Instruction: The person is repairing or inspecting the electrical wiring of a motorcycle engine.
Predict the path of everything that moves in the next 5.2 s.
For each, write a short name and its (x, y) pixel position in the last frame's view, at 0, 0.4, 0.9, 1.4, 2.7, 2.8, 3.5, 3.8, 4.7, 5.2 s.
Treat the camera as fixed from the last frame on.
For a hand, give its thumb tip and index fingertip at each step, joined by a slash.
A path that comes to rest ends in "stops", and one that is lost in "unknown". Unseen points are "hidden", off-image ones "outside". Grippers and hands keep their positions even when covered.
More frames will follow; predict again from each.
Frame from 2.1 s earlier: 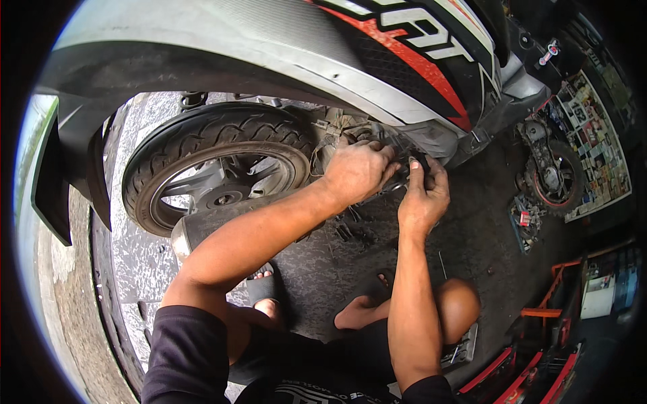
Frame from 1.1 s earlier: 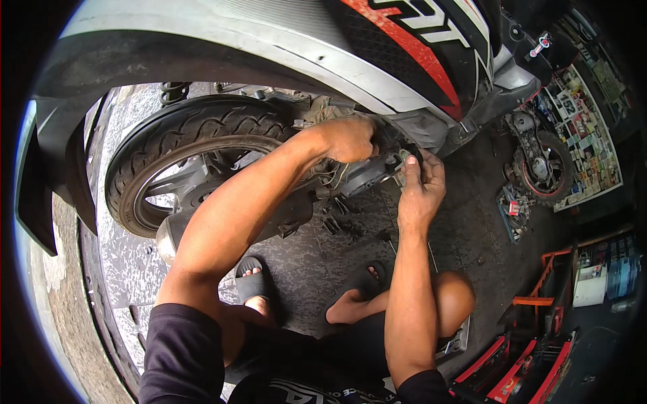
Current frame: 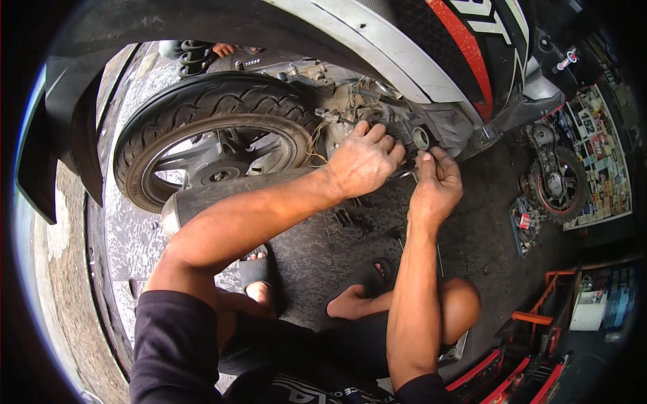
black electrical tape roll: (422, 137) (418, 130) (411, 133) (404, 137) (405, 140) (396, 138) (418, 155) stops
motorcycle wiring harness: (406, 154) (414, 157) (410, 156) (412, 153) (412, 153) (403, 148) (402, 146) (399, 149) (393, 154) (395, 154)
left hand: (395, 163)/(392, 150) (402, 159)/(397, 148) (404, 162)/(398, 145) (408, 154)/(401, 140) (400, 130)/(397, 115) (394, 125)/(397, 115) (394, 145)/(384, 131) (389, 155)/(384, 136) (380, 164)/(377, 146) (375, 162)/(377, 153)
right hand: (426, 153)/(428, 147) (423, 164)/(424, 144) (419, 158)/(420, 143) (420, 154)/(418, 142) (401, 148)/(407, 149) (394, 145)/(401, 150) (420, 155)/(421, 158) (421, 156)/(421, 156) (424, 152)/(425, 148) (425, 154)/(427, 148)

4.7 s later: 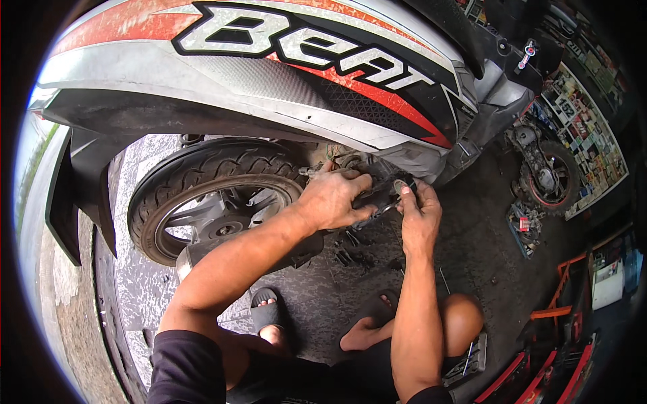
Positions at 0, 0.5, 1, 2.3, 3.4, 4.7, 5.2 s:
black electrical tape roll: (403, 187) (401, 185) (399, 181) (397, 195) (397, 188) (378, 171) (374, 180)
motorcycle wiring harness: (376, 191) (378, 191) (380, 192) (383, 181) (374, 178) (378, 185) (385, 173)
left hand: (366, 203)/(361, 187) (361, 202)/(362, 193) (362, 208)/(365, 198) (369, 178)/(369, 170) (356, 179)/(355, 174) (364, 190)/(366, 180) (365, 171)/(364, 164)
right hand: (404, 184)/(405, 180) (405, 186)/(407, 179) (400, 189)/(403, 175) (397, 195)/(401, 182) (396, 186)/(402, 189) (387, 191)/(387, 169) (389, 180)/(385, 169)

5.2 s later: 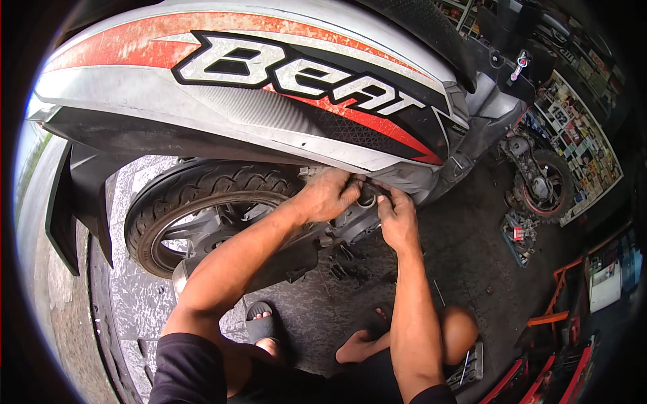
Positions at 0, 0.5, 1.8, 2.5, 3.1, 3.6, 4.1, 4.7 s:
black electrical tape roll: (366, 196) (367, 203) (371, 190) (362, 184) (362, 184) (357, 181) (359, 195) (357, 209)
motorcycle wiring harness: (377, 189) (379, 193) (361, 202) (364, 204) (347, 199) (359, 197) (369, 195) (376, 201)
left hand: (357, 187)/(357, 180) (353, 193)/(351, 186) (348, 215)/(351, 199) (351, 207)/(356, 182) (332, 206)/(345, 190) (343, 203)/(348, 180) (351, 206)/(355, 178) (355, 204)/(349, 194)
right hand: (381, 196)/(377, 185) (377, 207)/(388, 201) (379, 198)/(382, 183) (378, 190)/(376, 173) (374, 192)/(374, 182) (373, 200)/(371, 179) (373, 196)/(371, 183) (349, 215)/(372, 210)

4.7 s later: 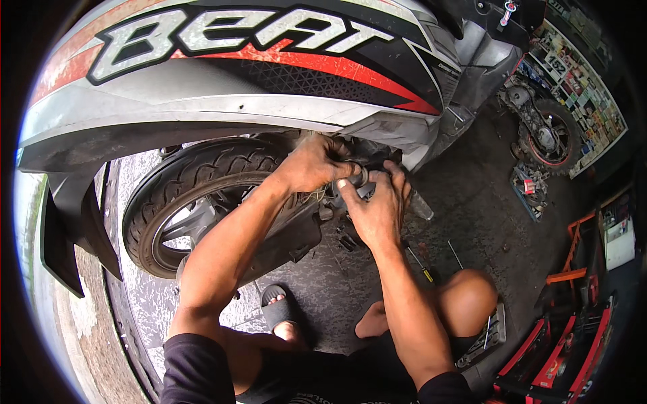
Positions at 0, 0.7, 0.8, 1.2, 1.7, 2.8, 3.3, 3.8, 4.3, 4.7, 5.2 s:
black electrical tape roll: (356, 176) (380, 166) (379, 161) (359, 152) (360, 148) (352, 169) (371, 165) (354, 142) (359, 141) (350, 140) (347, 143)
motorcycle wiring harness: (375, 165) (355, 166) (356, 163) (356, 169) (364, 161) (367, 160) (348, 162) (346, 161) (351, 161) (353, 154) (352, 156)
left hand: (353, 171)/(345, 161) (352, 174)/(348, 157) (356, 173)/(348, 160) (351, 172)/(345, 168) (354, 167)/(354, 137) (351, 154)/(341, 166) (346, 170)/(340, 159) (338, 177)/(334, 162) (344, 172)/(339, 156) (338, 165)/(344, 137) (340, 166)/(335, 154)
right hand: (348, 183)/(372, 175) (378, 161)/(383, 160) (375, 160)/(377, 157) (369, 157)/(368, 142) (374, 160)/(370, 136) (364, 174)/(373, 159) (371, 172)/(381, 165) (359, 150)/(356, 139) (367, 148)/(370, 130) (364, 158)/(361, 125) (360, 162)/(359, 132)

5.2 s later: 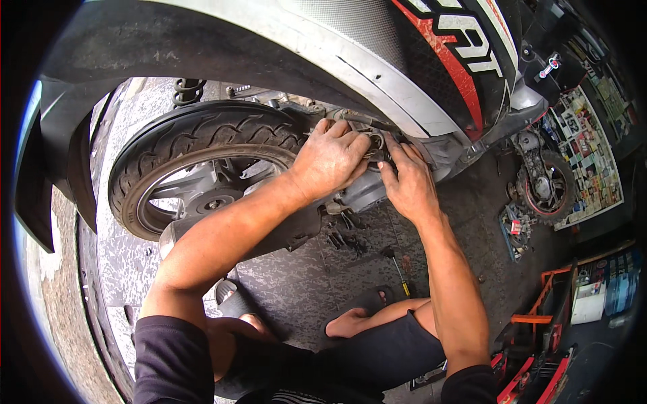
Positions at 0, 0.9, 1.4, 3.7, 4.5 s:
black electrical tape roll: (375, 142) (369, 155) (370, 158) (372, 139) (375, 141)
left hand: (363, 164)/(362, 151) (376, 160)/(369, 149) (376, 151)/(363, 150) (353, 156)/(368, 128) (357, 164)/(373, 122)
right hand: (383, 164)/(388, 135) (386, 161)/(389, 140) (379, 177)/(395, 159) (389, 149)/(393, 143) (388, 160)/(389, 145)

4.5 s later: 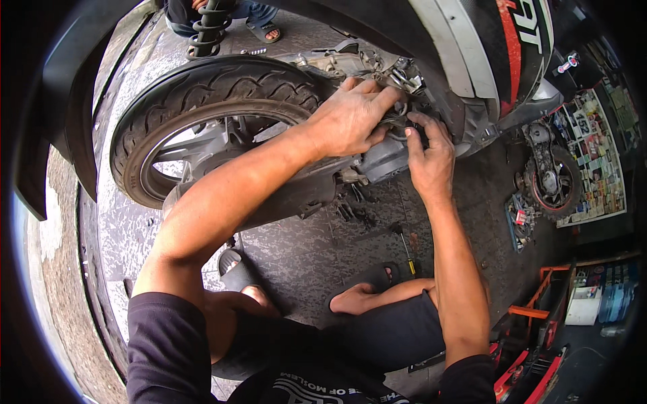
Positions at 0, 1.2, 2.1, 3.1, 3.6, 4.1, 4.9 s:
black electrical tape roll: (398, 109) (393, 137) (401, 124) (392, 112) (386, 109) (392, 115) (403, 125)
motorcycle wiring harness: (398, 125) (405, 122) (414, 126) (405, 128) (391, 123) (399, 118) (413, 130)
left hand: (378, 131)/(398, 89) (398, 129)/(388, 117) (374, 144)/(389, 110) (380, 129)/(381, 94) (370, 121)/(379, 92) (379, 122)/(391, 99) (393, 138)/(411, 113)

